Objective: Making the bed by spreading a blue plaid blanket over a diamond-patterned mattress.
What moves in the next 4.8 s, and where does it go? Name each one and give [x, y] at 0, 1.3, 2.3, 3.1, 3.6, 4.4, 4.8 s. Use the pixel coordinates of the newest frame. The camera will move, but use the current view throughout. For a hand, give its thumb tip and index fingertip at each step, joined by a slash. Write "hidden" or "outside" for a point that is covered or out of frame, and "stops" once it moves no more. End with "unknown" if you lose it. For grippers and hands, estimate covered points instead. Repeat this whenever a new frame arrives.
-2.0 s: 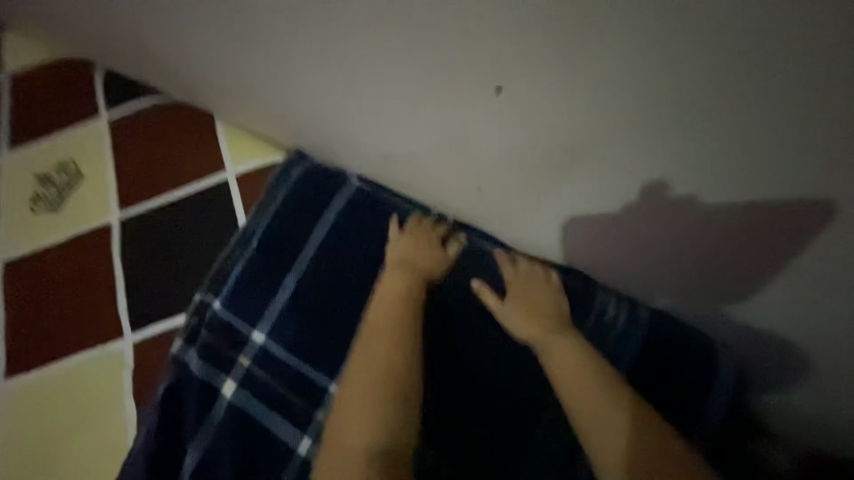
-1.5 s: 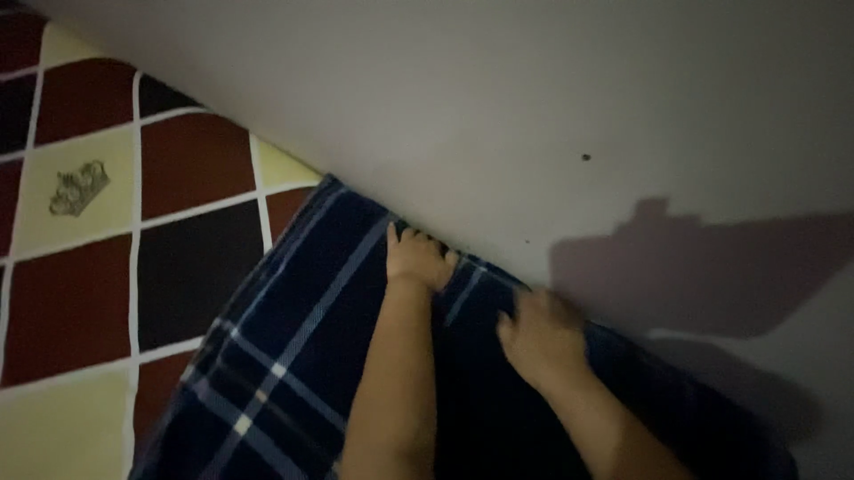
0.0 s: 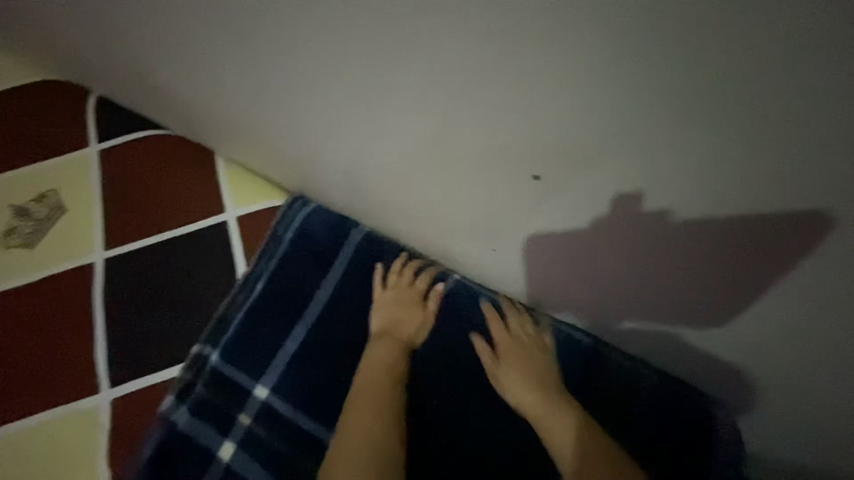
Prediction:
blue plaid blanket: [420, 393] [375, 417] [381, 424] [366, 479] [374, 466] outside outside
left hand: [439, 287]/[430, 269] [632, 371]/[613, 348] outside/[622, 428] outside outside outside outside
right hand: [475, 340]/[489, 304] [658, 378]/[656, 380] [649, 435]/[667, 390] [697, 472]/[717, 424] outside/[643, 472] outside outside

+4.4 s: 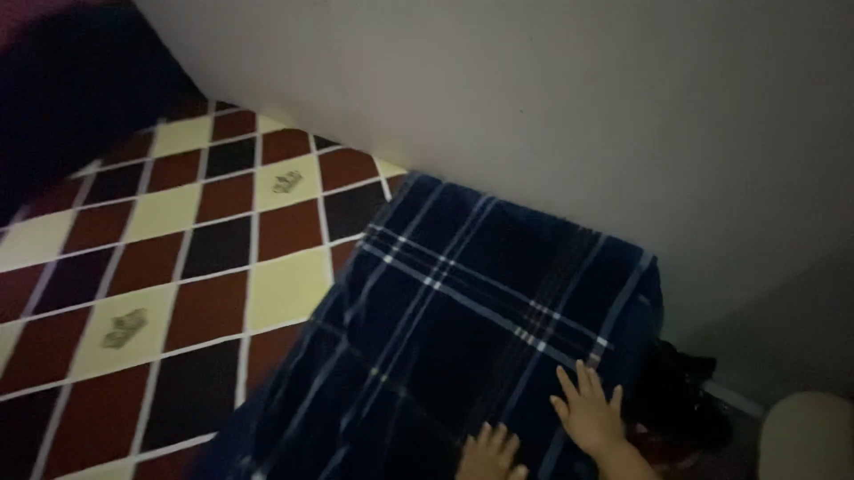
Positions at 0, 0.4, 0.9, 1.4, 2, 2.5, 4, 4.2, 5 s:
blue plaid blanket: [447, 367] [447, 367] [447, 367] [447, 367] [447, 367] [447, 367] [447, 367] [447, 367] outside
left hand: [526, 467]/[514, 438] outside/[447, 445] outside outside outside unknown
right hand: [551, 397]/[563, 372] [524, 472]/[540, 421] outside outside outside outside outside outside outside

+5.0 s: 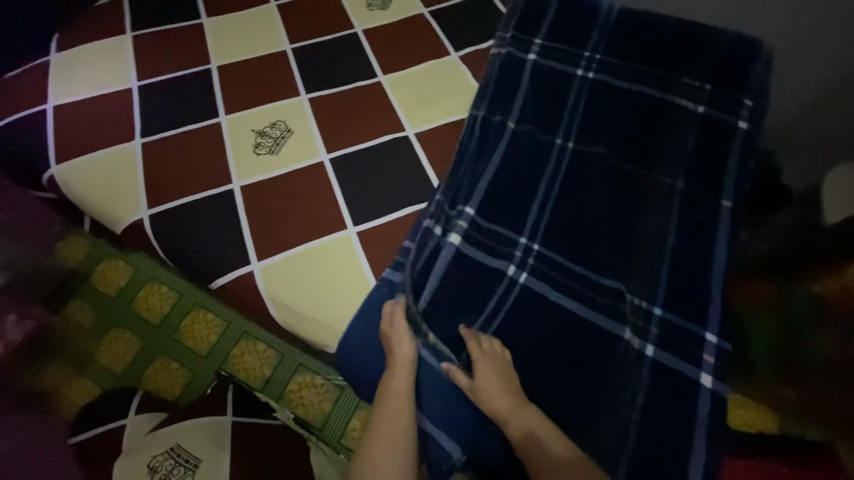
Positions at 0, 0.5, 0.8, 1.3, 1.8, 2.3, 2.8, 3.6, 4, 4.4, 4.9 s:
blue plaid blanket: [580, 233] [580, 216] [585, 216] [588, 211] [583, 221] [575, 225] [561, 228] [578, 230] stops
left hand: [399, 304]/[407, 303] [361, 315]/[356, 311] [358, 317]/[355, 318] [344, 325]/[347, 323] [451, 317]/[439, 290] [482, 333]/[464, 307] [588, 379]/[579, 343] outside/[736, 474] [680, 462]/[671, 418] [559, 397]/[536, 360] [556, 354]/[534, 319]
right hand: [446, 369]/[462, 329] [418, 384]/[422, 384] [422, 364]/[421, 348] [431, 375]/[433, 336] [514, 331]/[529, 302] [600, 377]/[624, 349] [701, 450]/[749, 450] outside outside [687, 477]/[718, 450] [641, 395]/[667, 366]

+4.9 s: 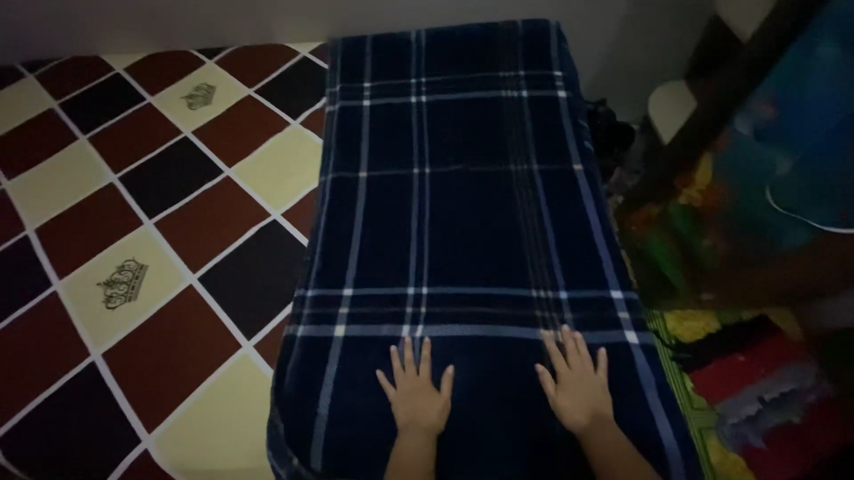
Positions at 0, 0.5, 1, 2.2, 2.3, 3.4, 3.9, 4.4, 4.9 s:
blue plaid blanket: [460, 233] [460, 225] [452, 225] [479, 218] [485, 215] [487, 209] [479, 207] [470, 212] [447, 214]
left hand: [450, 368]/[423, 341] [494, 267]/[483, 243] [484, 196]/[475, 180] [383, 175]/[364, 165] [394, 185]/[379, 175] [378, 171]/[366, 161] [373, 246]/[353, 229] [361, 261]/[349, 249] [339, 394]/[323, 367]
right hand: [540, 370]/[550, 333] [509, 275]/[514, 250] [499, 210]/[502, 183] [468, 174]/[479, 157] [442, 175]/[442, 160] [399, 202]/[397, 178] [399, 208]/[399, 183] [376, 246]/[377, 220] [362, 396]/[343, 361]

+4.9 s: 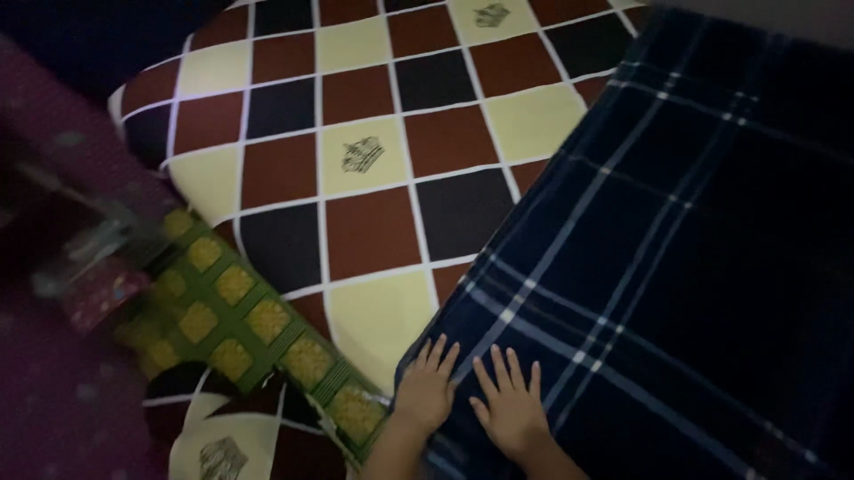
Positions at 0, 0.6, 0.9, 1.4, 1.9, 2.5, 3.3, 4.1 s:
blue plaid blanket: [654, 273] [645, 269] [650, 268] [628, 253] [691, 272] stops
left hand: [453, 382]/[453, 346] [416, 377]/[401, 387] [413, 367]/[400, 372] [461, 365]/[441, 336] [464, 406]/[432, 370] outside unknown
right hand: [472, 401]/[478, 360] [490, 348]/[510, 312] [472, 414]/[476, 365] [511, 411]/[511, 367] [523, 475]/[523, 427] outside unknown

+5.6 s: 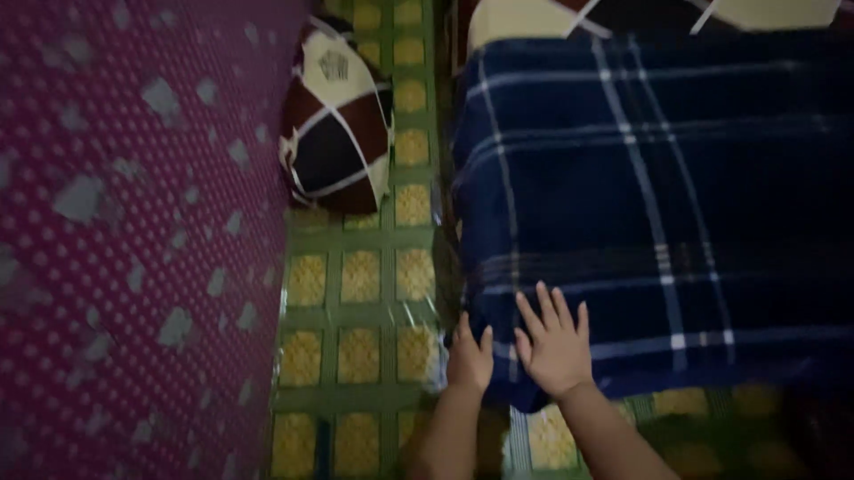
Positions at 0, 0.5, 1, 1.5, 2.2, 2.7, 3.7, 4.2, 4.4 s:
blue plaid blanket: [681, 207] [626, 191] [605, 183] [616, 201] [641, 215] [665, 214] [699, 252] [730, 243] [738, 249]
left hand: [488, 331]/[464, 315] [411, 335]/[422, 321] [407, 348]/[407, 318] [455, 328]/[446, 330] [478, 308]/[470, 311] [549, 296]/[546, 273] [624, 389]/[636, 337] [583, 337]/[577, 301] [571, 305]/[548, 275]
right hand: [520, 333]/[521, 294] [502, 359]/[484, 314] [486, 365]/[466, 324] [504, 314]/[502, 277] [504, 319]/[511, 278] [524, 341]/[547, 298] [682, 414]/[671, 413] [660, 346]/[696, 331] [655, 331]/[696, 312]

